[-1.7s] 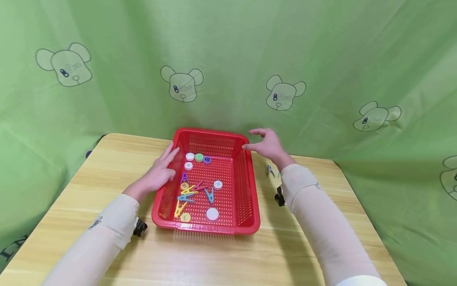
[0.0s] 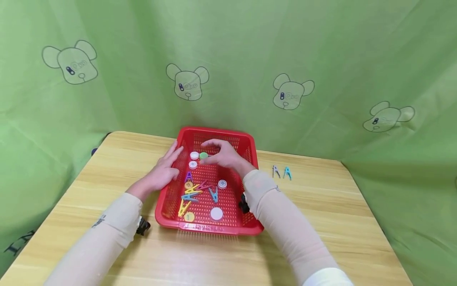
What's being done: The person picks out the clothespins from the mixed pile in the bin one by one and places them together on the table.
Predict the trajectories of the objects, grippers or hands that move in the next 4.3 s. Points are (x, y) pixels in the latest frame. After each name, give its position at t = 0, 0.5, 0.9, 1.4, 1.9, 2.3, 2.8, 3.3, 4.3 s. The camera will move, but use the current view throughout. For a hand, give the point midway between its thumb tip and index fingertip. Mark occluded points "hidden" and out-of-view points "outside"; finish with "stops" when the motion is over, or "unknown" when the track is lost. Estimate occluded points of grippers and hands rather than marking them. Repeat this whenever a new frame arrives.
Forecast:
purple clothespin: (189, 176) (189, 176) (189, 176) (189, 176) (189, 176) (189, 176) (188, 176) (190, 174) (198, 163)
right hand: (213, 153) (207, 162) (203, 170) (203, 172) (203, 173) (202, 175) (201, 177) (202, 175) (211, 163)

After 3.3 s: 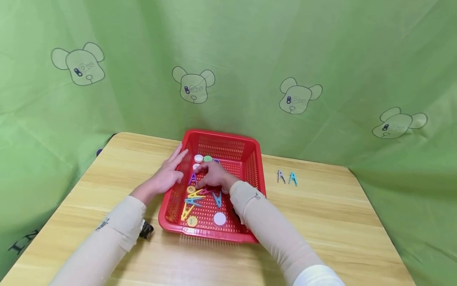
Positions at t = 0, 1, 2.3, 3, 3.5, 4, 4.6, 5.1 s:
purple clothespin: (193, 177) (202, 166) (234, 141) (257, 143) (267, 144) (283, 149) (291, 155) (296, 160)
right hand: (206, 178) (215, 167) (247, 144) (269, 146) (279, 148) (296, 153) (304, 158) (309, 162)

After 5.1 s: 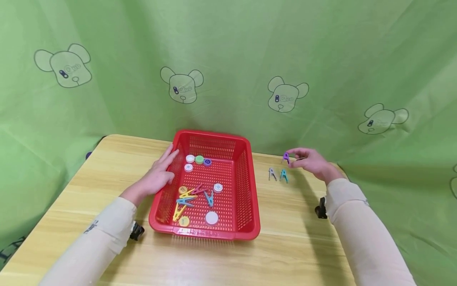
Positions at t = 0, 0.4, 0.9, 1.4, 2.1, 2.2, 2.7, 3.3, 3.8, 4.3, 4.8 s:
purple clothespin: (286, 157) (289, 160) (293, 163) (296, 168) (296, 173) (296, 174) (295, 177) stops
right hand: (298, 159) (301, 162) (304, 165) (307, 169) (307, 174) stops

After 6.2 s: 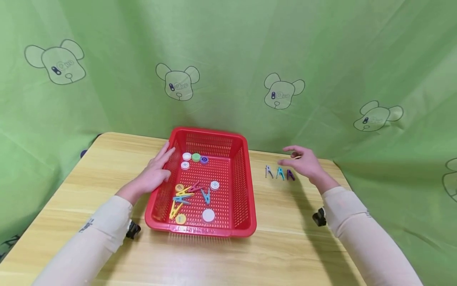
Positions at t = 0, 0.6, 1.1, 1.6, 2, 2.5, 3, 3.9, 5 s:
right hand: (290, 156) (273, 156) (253, 162) (239, 165) (228, 168) (218, 178) (217, 187) (219, 192) (217, 192)

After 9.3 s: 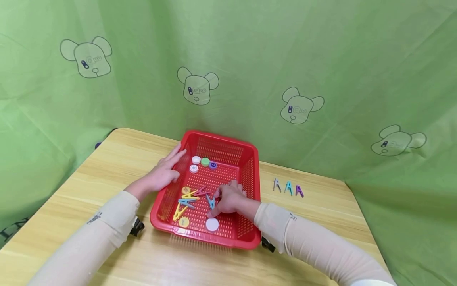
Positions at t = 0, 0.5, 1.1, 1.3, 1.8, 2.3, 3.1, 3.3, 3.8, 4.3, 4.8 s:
light blue clothespin: (211, 202) (207, 203) (205, 204) (205, 205) (205, 204) (206, 205) (205, 201) (205, 199) (206, 197) (209, 193) (216, 186)
right hand: (224, 207) (222, 207) (219, 205) (218, 204) (217, 204) (217, 204) (218, 201) (218, 199) (219, 198) (222, 194) (230, 185)

